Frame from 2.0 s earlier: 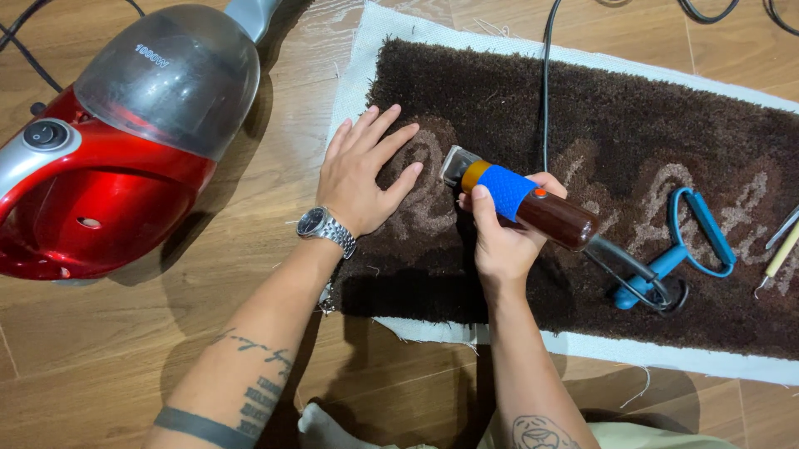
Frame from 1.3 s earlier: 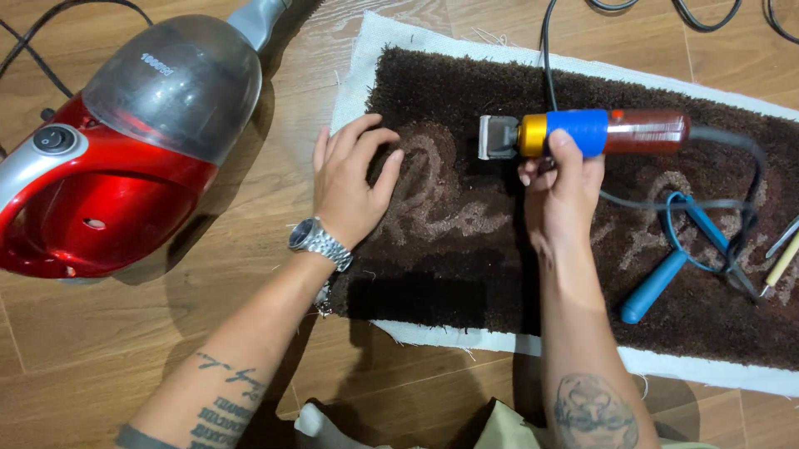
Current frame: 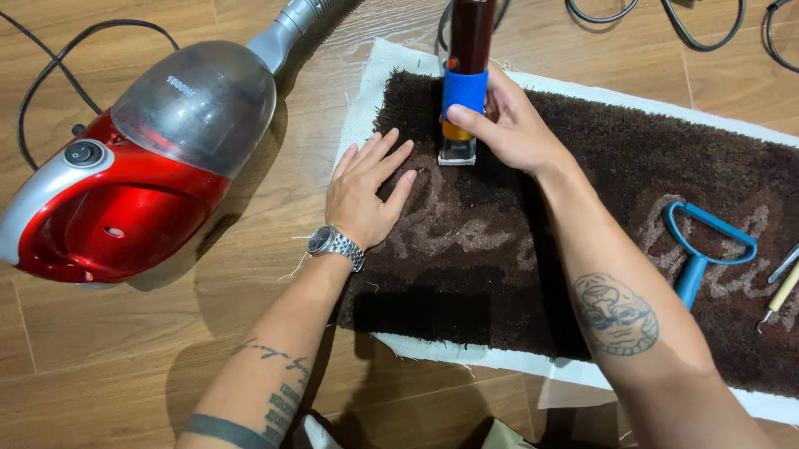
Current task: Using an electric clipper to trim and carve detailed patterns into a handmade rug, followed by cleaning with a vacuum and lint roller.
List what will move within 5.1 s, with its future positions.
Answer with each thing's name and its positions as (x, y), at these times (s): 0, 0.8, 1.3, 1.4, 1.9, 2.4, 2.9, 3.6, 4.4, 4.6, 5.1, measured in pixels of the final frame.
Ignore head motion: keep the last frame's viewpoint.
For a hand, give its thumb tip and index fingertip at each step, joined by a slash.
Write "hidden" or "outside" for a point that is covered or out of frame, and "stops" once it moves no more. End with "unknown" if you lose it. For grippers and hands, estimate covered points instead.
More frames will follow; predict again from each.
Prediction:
electric clipper with blue grip: (466, 77) (441, 88) (443, 80) (441, 82) (428, 81) (425, 84) (425, 76) (422, 87) (468, 79) (508, 56) (464, 76)
left hand: (410, 174)/(411, 147) (403, 170)/(409, 143) (403, 170)/(410, 146) (403, 170)/(410, 146) (401, 169)/(410, 146) (401, 169)/(410, 146) (400, 167)/(409, 147) (401, 168)/(410, 148) (410, 173)/(410, 142) (456, 188)/(453, 150) (409, 182)/(407, 142)
right hand: (450, 112)/(445, 74) (435, 128)/(423, 84) (435, 120)/(426, 76) (435, 124)/(423, 74) (425, 124)/(408, 69) (429, 128)/(408, 72) (421, 116)/(404, 57) (425, 134)/(407, 77) (458, 118)/(448, 60) (494, 85)/(491, 44) (446, 115)/(444, 56)

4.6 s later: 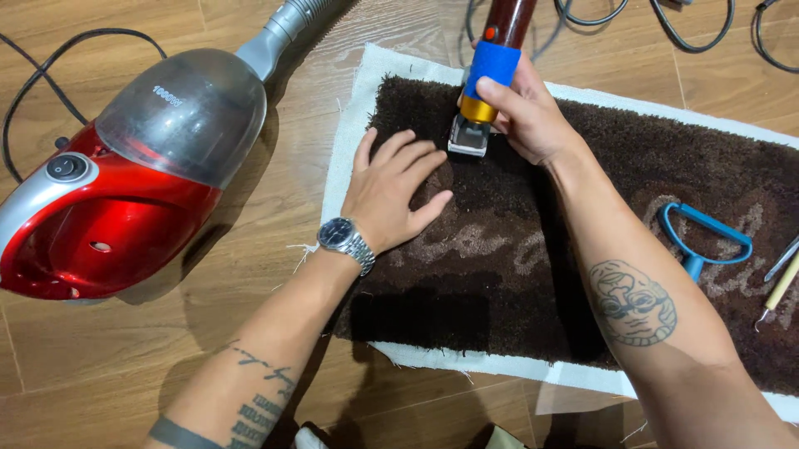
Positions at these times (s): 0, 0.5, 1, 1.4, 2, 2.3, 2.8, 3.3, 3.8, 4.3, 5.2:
electric clipper with blue grip: (496, 60) (452, 80) (435, 93) (435, 99) (434, 98) (436, 102) (448, 99) (449, 114) (456, 126) (462, 130) (520, 95)
left hand: (446, 193)/(442, 155) (399, 188)/(395, 147) (391, 178)/(395, 151) (389, 177)/(395, 151) (391, 177)/(394, 150) (389, 177)/(395, 150) (389, 177)/(395, 150) (389, 177)/(395, 151) (389, 178)/(395, 151) (389, 177)/(395, 150) (440, 223)/(442, 198)
right hand: (482, 90)/(479, 47) (434, 119)/(431, 61) (429, 137)/(415, 78) (427, 143)/(413, 83) (424, 142)/(415, 74) (422, 144)/(416, 82) (425, 136)/(430, 71) (429, 153)/(433, 95) (433, 161)/(439, 102) (439, 164)/(446, 102) (507, 118)/(499, 79)

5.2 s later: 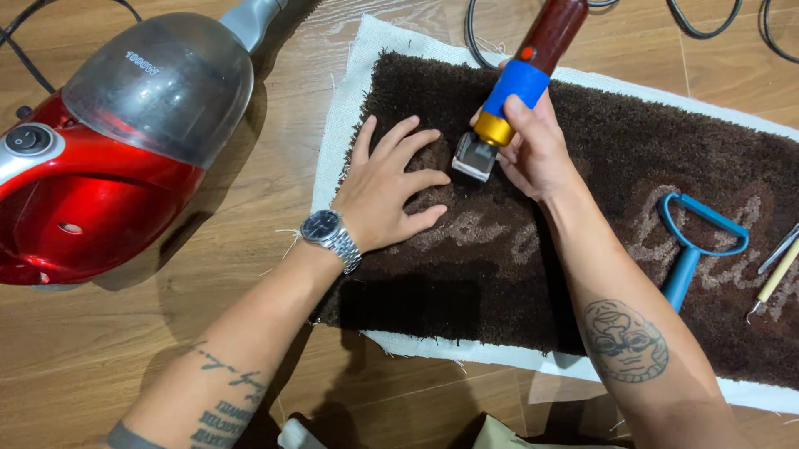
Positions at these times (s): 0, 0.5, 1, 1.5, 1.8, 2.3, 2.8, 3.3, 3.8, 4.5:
electric clipper with blue grip: (523, 79) (496, 106) (479, 114) (471, 113) (466, 116) (468, 115) (457, 122) (474, 134) (471, 141) (469, 135)
left hand: (437, 210)/(440, 185) (413, 170)/(412, 132) (412, 168)/(404, 129) stops
right hand: (510, 102)/(501, 62) (458, 128)/(491, 73) (429, 143)/(471, 95) (429, 126)/(468, 92) (426, 131)/(464, 98) (428, 129)/(464, 94) (418, 153)/(450, 102) (427, 162)/(466, 109) (424, 176)/(461, 119) (425, 156)/(462, 115)

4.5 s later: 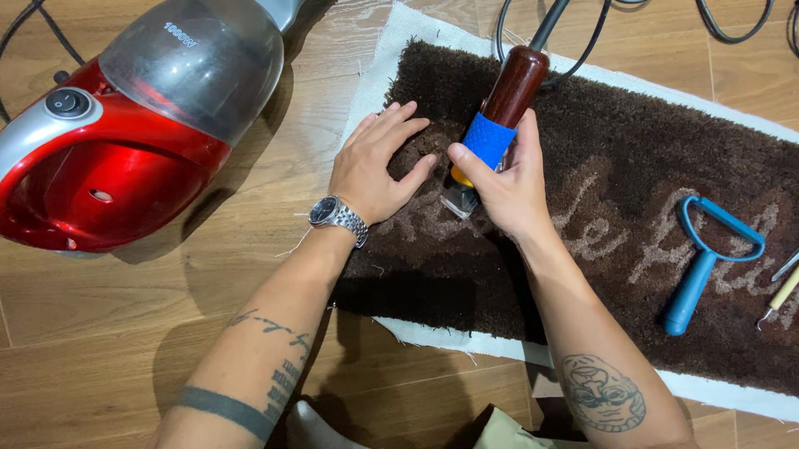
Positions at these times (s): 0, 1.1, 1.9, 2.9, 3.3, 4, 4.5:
electric clipper with blue grip: (494, 130) (494, 141) (494, 128) (566, 126) (535, 137) (512, 143) (505, 143)
left hand: (432, 158)/(427, 121) (433, 158)/(428, 121) (434, 157)/(429, 121) (448, 192)/(438, 188) (412, 179)/(404, 132) stops
right hand: (448, 150)/(488, 109) (445, 168)/(485, 112) (451, 146)/(489, 111) (553, 127)/(562, 118) (509, 145)/(536, 123) (485, 160)/(501, 127) (479, 162)/(489, 138)

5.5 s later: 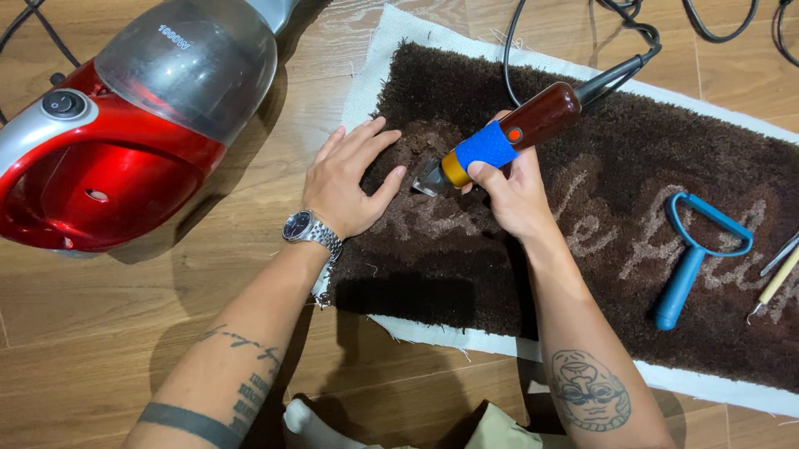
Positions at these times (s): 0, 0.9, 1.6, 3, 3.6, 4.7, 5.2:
electric clipper with blue grip: (497, 142) (502, 151) (505, 158) (506, 170) (496, 177) (491, 184) (485, 185)
left hand: (403, 171)/(398, 134) (401, 169)/(398, 133) (402, 169)/(399, 134) (403, 168)/(400, 133) (392, 162)/(397, 134) (383, 158)/(398, 137) (378, 158)/(398, 137)
right hand: (467, 162)/(465, 148) (476, 170)/(488, 142) (484, 175)/(493, 145) (480, 185)/(499, 158) (471, 191)/(487, 164) (469, 195)/(486, 170) (462, 196)/(476, 167)

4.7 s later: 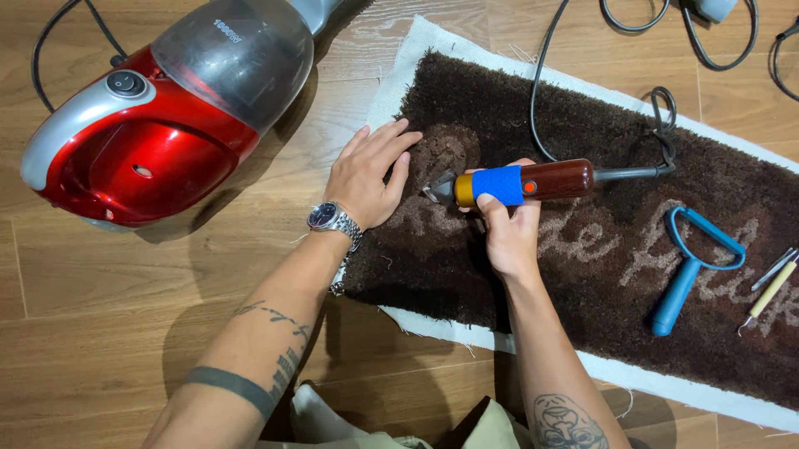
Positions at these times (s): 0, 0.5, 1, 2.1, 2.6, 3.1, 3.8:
electric clipper with blue grip: (508, 185) (502, 186) (516, 191) (529, 177) (533, 173) (524, 174) (512, 165)
left hand: (405, 155)/(420, 135) (400, 154)/(420, 135) (399, 154)/(419, 134) (403, 155)/(422, 131) (404, 175)/(417, 133) (405, 174)/(419, 131) (405, 169)/(414, 124)
right hand: (487, 194)/(503, 171) (479, 195)/(494, 168) (492, 199)/(513, 175) (509, 179)/(530, 160) (510, 179)/(537, 158) (499, 181)/(533, 152) (487, 182)/(521, 146)

